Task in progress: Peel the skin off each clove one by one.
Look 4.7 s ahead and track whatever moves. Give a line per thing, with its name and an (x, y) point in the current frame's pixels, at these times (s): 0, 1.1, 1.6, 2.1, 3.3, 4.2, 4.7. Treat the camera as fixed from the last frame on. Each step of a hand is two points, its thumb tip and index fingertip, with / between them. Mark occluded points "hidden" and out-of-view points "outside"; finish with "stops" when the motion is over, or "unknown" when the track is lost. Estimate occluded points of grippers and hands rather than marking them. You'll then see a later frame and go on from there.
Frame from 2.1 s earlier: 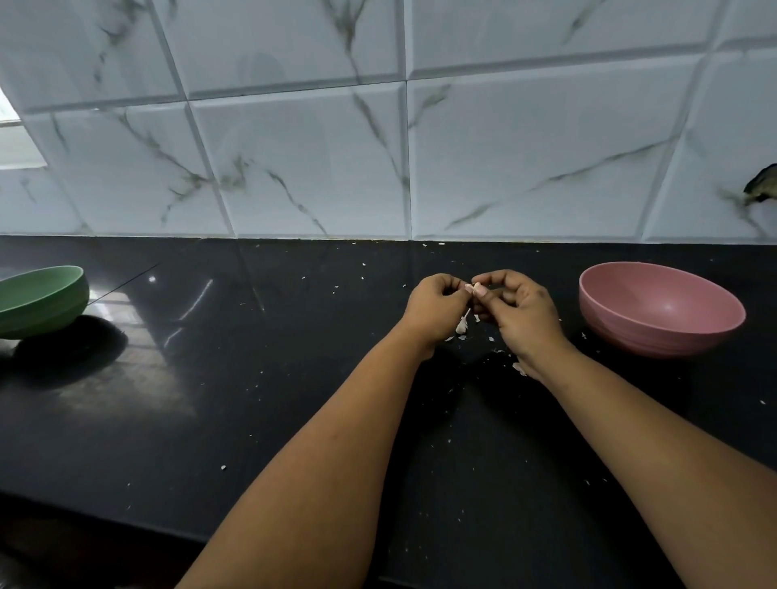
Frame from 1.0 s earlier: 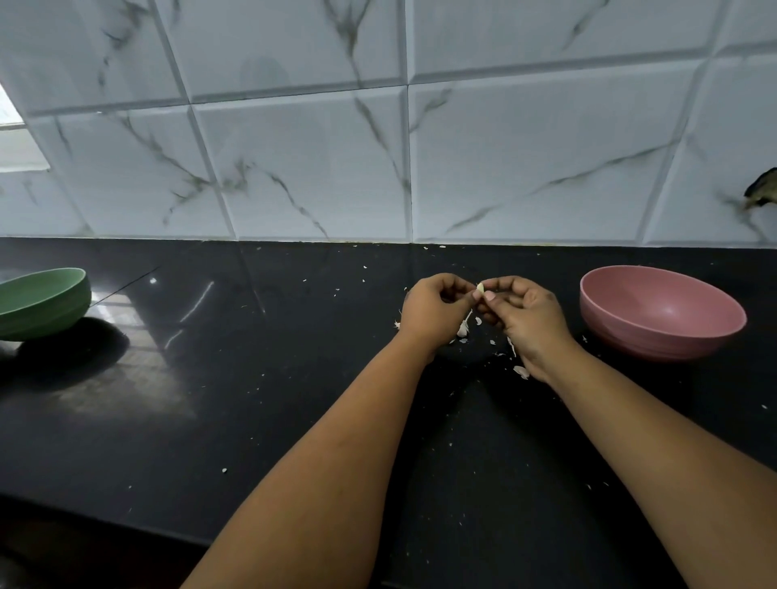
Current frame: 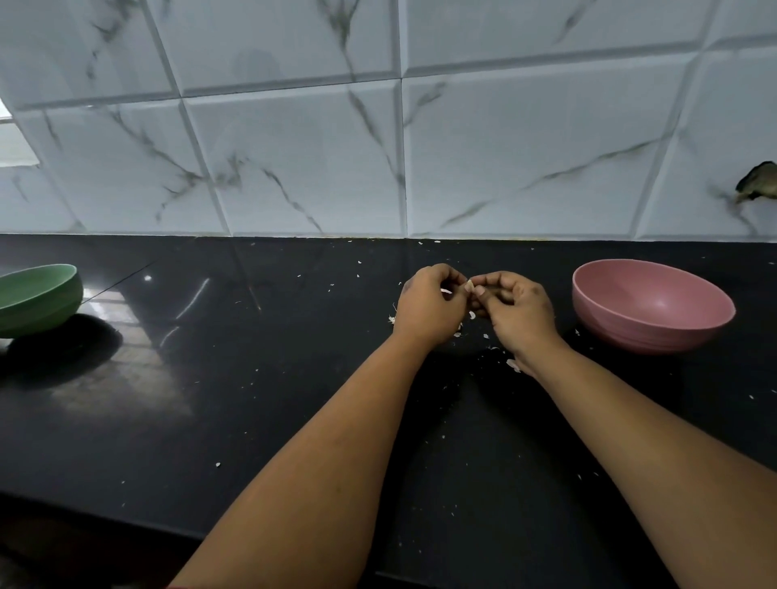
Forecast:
small garlic clove: (470, 287) (465, 297) (457, 295) (472, 292) (455, 299) (431, 302) (438, 295)
left hand: (467, 282)/(463, 287) (459, 297)/(464, 297) (453, 294)/(456, 291) (467, 294)/(468, 295) (452, 303)/(456, 297) (428, 307)/(430, 302) (431, 304)/(437, 294)
right hand: (479, 287)/(470, 283) (474, 297)/(466, 292) (458, 298)/(459, 295) (472, 290)/(474, 285) (463, 295)/(458, 299) (439, 271)/(444, 297) (445, 264)/(452, 296)

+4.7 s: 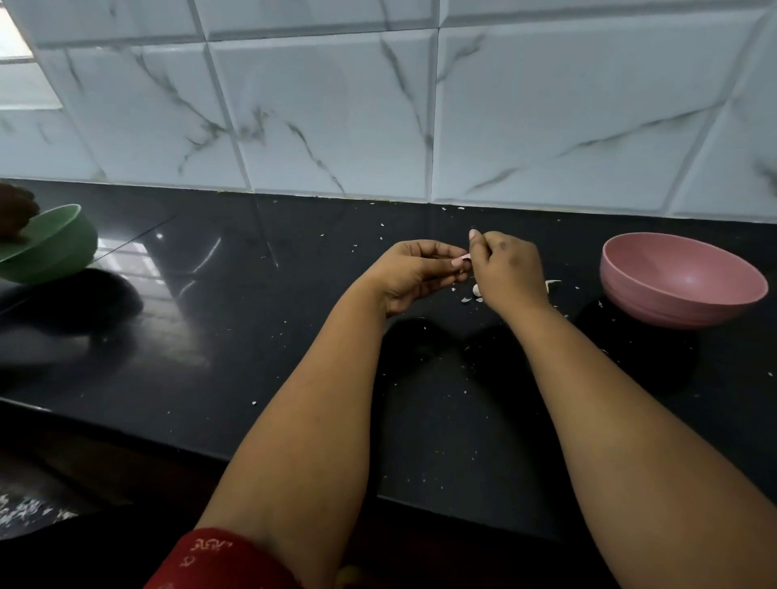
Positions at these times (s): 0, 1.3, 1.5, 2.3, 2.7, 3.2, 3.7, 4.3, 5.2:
small garlic clove: (466, 259) (451, 250) stops
left hand: (459, 266)/(466, 257) (448, 259)/(450, 249) (446, 257)/(450, 249) (445, 260)/(445, 267) (440, 257)/(442, 262) (440, 258)/(443, 263) (438, 253)/(442, 260) (435, 256)/(440, 262) (427, 269)/(434, 242)
right hand: (475, 227)/(479, 260) (451, 252)/(453, 242) (451, 252)/(453, 242) (453, 258)/(449, 249) (453, 254)/(449, 245) (452, 256)/(446, 245) (452, 252)/(448, 242) (449, 258)/(450, 236) (453, 253)/(452, 241)

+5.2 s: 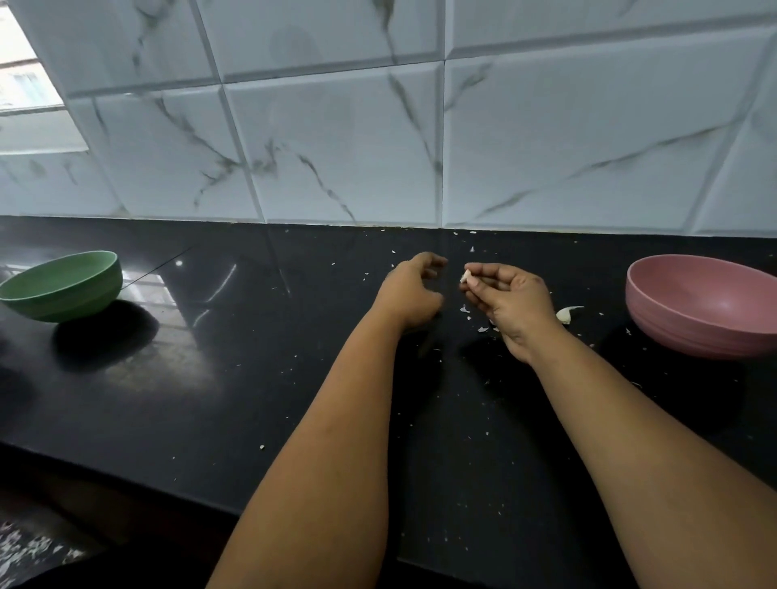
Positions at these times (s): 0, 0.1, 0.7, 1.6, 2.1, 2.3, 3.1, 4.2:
left hand: (441, 298)/(447, 270) (454, 289)/(452, 277) (455, 282)/(451, 289) (450, 278)/(450, 290) (434, 303)/(429, 298) (454, 282)/(454, 281) (465, 282)/(463, 283) (446, 279)/(443, 291)

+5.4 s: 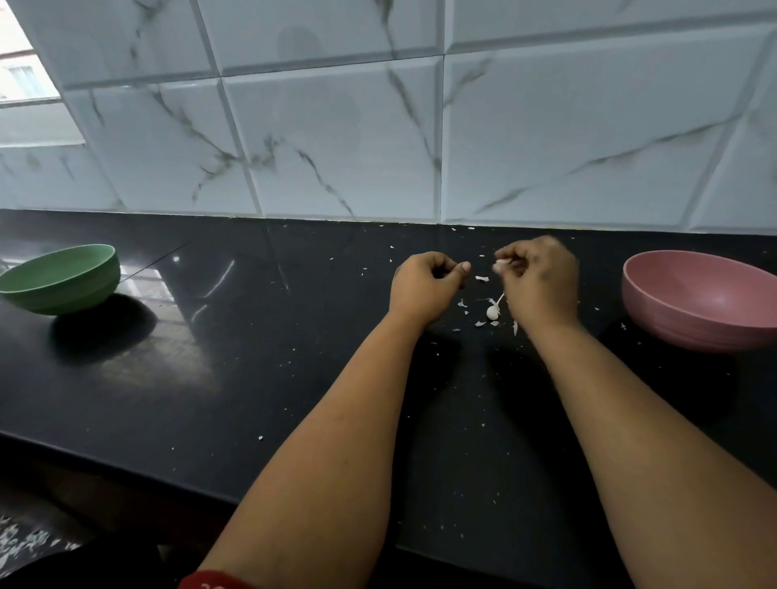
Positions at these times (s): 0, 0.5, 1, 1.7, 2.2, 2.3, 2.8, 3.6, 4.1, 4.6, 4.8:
garlic clove with long thin tip: (493, 312) (493, 312) (493, 312) (479, 284) (475, 271) (474, 273) (473, 266) (499, 288) (500, 255) (491, 262) (487, 264)
left hand: (466, 262)/(463, 280) (467, 261)/(463, 282) (454, 274)/(455, 267) (482, 285)/(474, 277) (472, 275)/(470, 285) (468, 275)/(470, 284) (470, 265)/(471, 284) (457, 292)/(454, 298) (466, 283)/(451, 292) (472, 294)/(457, 299) (466, 295)/(457, 297)
right hand: (502, 264)/(498, 256) (684, 241)/(697, 229) (526, 252)/(511, 239) (489, 278)/(479, 278) (479, 269)/(480, 264) (482, 267)/(479, 264) (478, 265)/(475, 262) (500, 282)/(501, 282) (511, 256)/(507, 258) (511, 276)/(500, 279) (515, 275)/(505, 278)

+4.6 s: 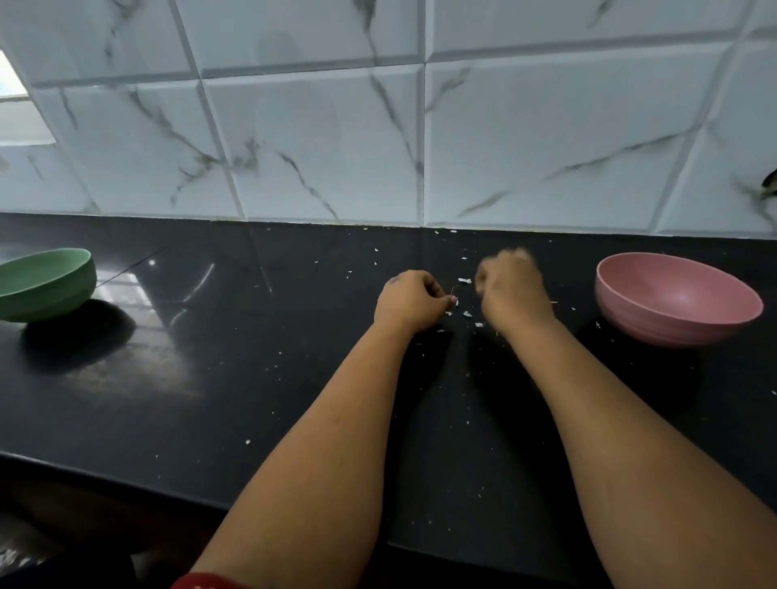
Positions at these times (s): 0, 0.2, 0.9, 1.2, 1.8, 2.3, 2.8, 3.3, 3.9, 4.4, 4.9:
garlic clove with long thin tip: (473, 264) (469, 266) (457, 274) (453, 276) (450, 274) (447, 278) (455, 281) (459, 285) (448, 282) (446, 283) (456, 275)
left hand: (455, 295)/(441, 300) (450, 296)/(441, 298) (454, 273)/(451, 274) (446, 273)/(448, 274) (450, 274)/(445, 276) (438, 281)/(437, 286) (446, 278)/(440, 283) (447, 285)/(437, 283) (429, 278)/(436, 278) (432, 283)/(441, 287) (434, 257)/(426, 285)
right hand: (492, 278)/(481, 281) (496, 277)/(486, 280) (458, 272)/(459, 272) (453, 274)/(452, 267) (452, 274)/(452, 265) (446, 281)/(450, 276) (453, 286)/(462, 285) (446, 290)/(456, 281) (444, 286)/(446, 274) (444, 287)/(443, 278) (457, 277)/(455, 268)

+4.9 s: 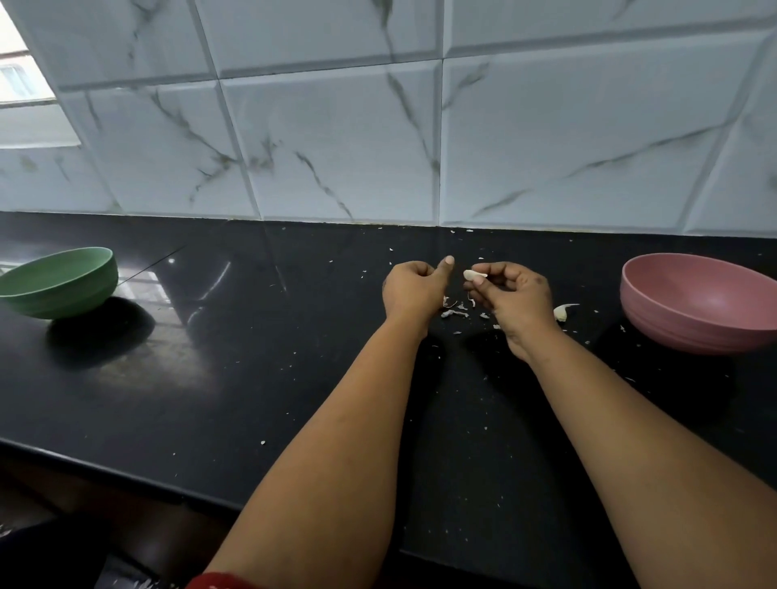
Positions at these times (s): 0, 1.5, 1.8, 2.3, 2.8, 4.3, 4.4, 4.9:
left hand: (451, 258)/(442, 286) (458, 279)/(467, 287) (463, 282)/(466, 285) (454, 285)/(461, 288) (455, 281)/(464, 285) (459, 279)/(459, 277) (459, 281)/(458, 280) (457, 283)/(457, 284)
right hand: (474, 278)/(473, 269) (464, 288)/(471, 276) (467, 292)/(473, 280) (464, 292)/(470, 282) (465, 284)/(465, 268) stops

